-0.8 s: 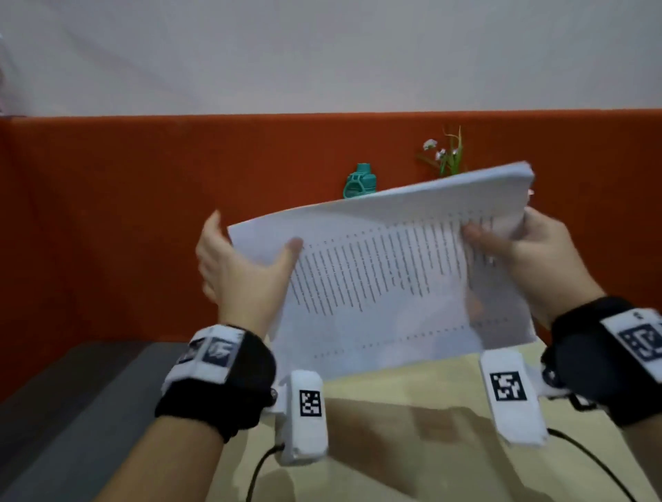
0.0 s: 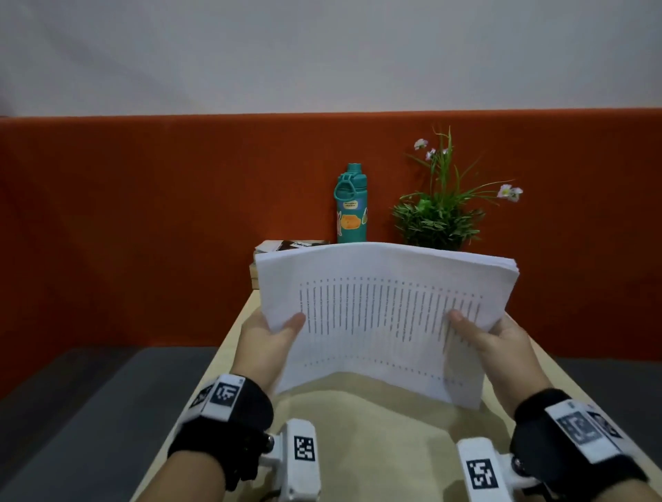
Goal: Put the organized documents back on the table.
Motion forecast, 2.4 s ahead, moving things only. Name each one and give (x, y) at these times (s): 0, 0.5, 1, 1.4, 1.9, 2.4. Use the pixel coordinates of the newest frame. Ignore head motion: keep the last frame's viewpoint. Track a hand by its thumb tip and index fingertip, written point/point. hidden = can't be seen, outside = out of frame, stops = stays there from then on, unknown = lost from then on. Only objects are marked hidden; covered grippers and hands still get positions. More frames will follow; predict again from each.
stack of white printed papers: (381, 316) (387, 272) (365, 288) (366, 293) (447, 340) (467, 338)
left hand: (301, 311)/(299, 300) (330, 242)/(320, 239) (297, 277)/(288, 267) (296, 312)/(293, 302) (397, 347)/(397, 346) (420, 361)/(428, 365)
right hand: (450, 311)/(451, 306) (392, 186)/(409, 170) (428, 271)/(425, 264) (430, 317)/(422, 306) (519, 357)/(511, 331) (537, 363)/(532, 358)

